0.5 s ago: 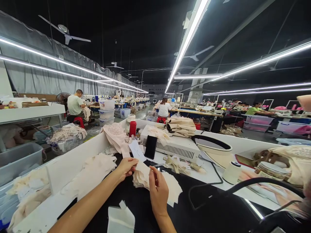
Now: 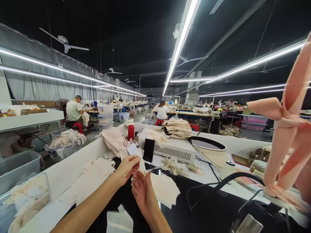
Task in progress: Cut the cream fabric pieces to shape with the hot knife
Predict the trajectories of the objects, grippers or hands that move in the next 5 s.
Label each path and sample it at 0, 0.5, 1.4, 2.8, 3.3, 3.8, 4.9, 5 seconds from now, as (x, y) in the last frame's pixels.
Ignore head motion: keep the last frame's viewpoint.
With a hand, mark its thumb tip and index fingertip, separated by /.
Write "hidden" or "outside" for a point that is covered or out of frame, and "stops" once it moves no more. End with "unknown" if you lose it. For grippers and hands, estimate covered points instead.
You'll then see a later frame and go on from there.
stack of cream fabric pieces: (140, 165) (139, 175) (138, 176) (148, 183) (143, 179) stops
off-white curved fabric panel: (120, 221) (120, 221) (120, 221) (120, 221) (120, 221) outside outside outside
left hand: (139, 160)/(140, 161) (139, 171)/(137, 175) (134, 167)/(136, 174) unknown
right hand: (149, 174)/(134, 176) (145, 174)/(142, 174) (143, 175)/(142, 173) (168, 179)/(170, 179) (128, 184)/(127, 183) (125, 216)/(130, 223) outside outside

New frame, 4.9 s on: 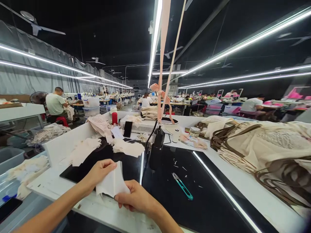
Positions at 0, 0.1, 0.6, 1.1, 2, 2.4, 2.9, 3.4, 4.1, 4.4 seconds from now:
off-white curved fabric panel: (112, 183) (111, 177) (127, 182) (125, 181) (117, 181) (117, 178) (117, 181) (115, 178) stops
black electric hot knife: (158, 143) (158, 143) (158, 143) (158, 143) (158, 143) (158, 143) (153, 143) (142, 152) (140, 151) (138, 150)
left hand: (119, 167)/(114, 176) (118, 163)/(114, 171) (133, 205)/(132, 194) (134, 209)/(134, 197) (126, 203)/(128, 194) (123, 205)/(128, 195) (125, 211)/(132, 199) (135, 214)/(136, 205) (135, 204)/(134, 208) (135, 202)/(134, 205)
right hand: (114, 204)/(119, 204) (116, 193)/(119, 197) (139, 176)/(130, 174) (140, 179)/(132, 181) (139, 183)/(130, 182) unknown

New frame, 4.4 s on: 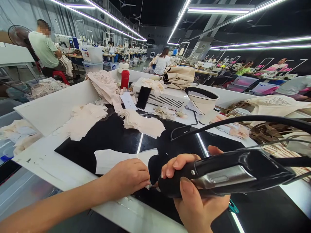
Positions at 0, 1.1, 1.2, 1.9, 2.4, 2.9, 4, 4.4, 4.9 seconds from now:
off-white curved fabric panel: (126, 160) (126, 161) (126, 161) (125, 162) (125, 161) (126, 161) (111, 173) stops
black electric hot knife: (224, 174) (224, 174) (225, 174) (220, 173) (224, 174) (222, 181) (250, 163) (248, 161) (240, 159)
left hand: (148, 185)/(146, 187) (146, 190)/(148, 192) (146, 190)/(147, 192) (145, 191)/(147, 194) (144, 191)/(147, 193) (142, 195)/(147, 192) (147, 180)/(154, 182) stops
right hand: (180, 173)/(211, 148) (183, 174)/(211, 151) (182, 174)/(212, 152) (182, 170)/(211, 148) (182, 170)/(211, 148) (179, 178)/(205, 154) (185, 160)/(207, 156) (185, 159)/(207, 156) (185, 158)/(206, 150)

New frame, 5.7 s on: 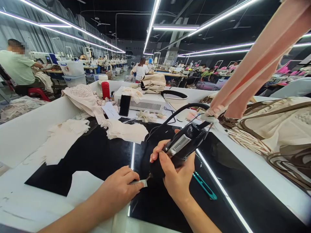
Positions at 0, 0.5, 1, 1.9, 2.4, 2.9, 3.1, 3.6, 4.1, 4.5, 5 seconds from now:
off-white curved fabric panel: (99, 188) (99, 189) (100, 188) (100, 189) (99, 189) (100, 189) (100, 189) (100, 189) (100, 188) (105, 187) (106, 184)
black electric hot knife: (179, 147) (183, 152) (183, 150) (172, 148) (180, 150) (180, 158) (179, 157) (185, 158) (183, 157) (191, 166) (199, 178)
left hand: (137, 187)/(144, 189) (137, 189)/(144, 190) (134, 194)/(139, 195) (134, 194)/(139, 192) (135, 194)/(138, 193) (134, 194)/(139, 192) (134, 194)/(138, 192) (134, 194)/(138, 192) (132, 193)/(138, 188) (116, 196)/(133, 188) (118, 195)/(131, 196)
right hand: (159, 152)/(171, 148) (161, 157)/(173, 152) (159, 155)/(174, 147) (150, 156)/(163, 146) (157, 155)/(175, 138) (155, 164)/(172, 143) (157, 163)/(173, 143) (161, 161)/(178, 144) (161, 160)/(176, 142) (160, 167)/(184, 149) (162, 177)/(191, 158)

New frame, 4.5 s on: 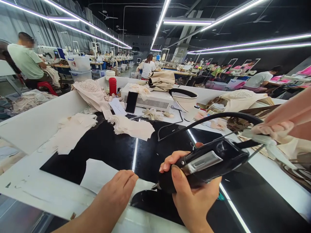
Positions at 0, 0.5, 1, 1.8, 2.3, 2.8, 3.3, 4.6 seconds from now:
black electric hot knife: (203, 165) (212, 178) (212, 181) (213, 185) (194, 159) (187, 157) (179, 151) (170, 147)
left hand: (122, 189)/(138, 183) (123, 188)/(135, 191) (123, 186)/(135, 186) (143, 226)/(144, 194) (141, 225)/(144, 193) (140, 224)/(143, 193) (137, 225)/(143, 193) (132, 220)/(141, 194)
right hand: (170, 164)/(196, 149) (171, 174)/(203, 158) (169, 177)/(202, 162) (169, 178)/(200, 162) (163, 159)/(188, 143) (159, 158)/(179, 143) (154, 155)/(171, 146) (148, 152)/(162, 150)

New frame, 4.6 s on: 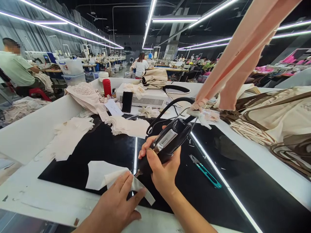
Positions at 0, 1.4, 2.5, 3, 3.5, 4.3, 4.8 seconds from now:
off-white curved fabric panel: (115, 178) (114, 177) (114, 177) (131, 176) (139, 177) (137, 175) (137, 175)
black electric hot knife: (166, 142) (161, 139) (161, 137) (202, 151) (218, 162) (220, 168) (221, 168)
left hand: (136, 219)/(143, 192) (140, 219)/(143, 192) (130, 198)/(135, 190) (127, 186)/(129, 182) (142, 193)/(144, 202) (148, 199)/(155, 196) (145, 200)/(153, 197)
right hand: (146, 149)/(159, 146) (140, 147)/(153, 142) (141, 145)/(153, 141) (175, 157)/(189, 137) (187, 168)/(205, 145) (184, 172)/(203, 148) (185, 171)/(204, 148)

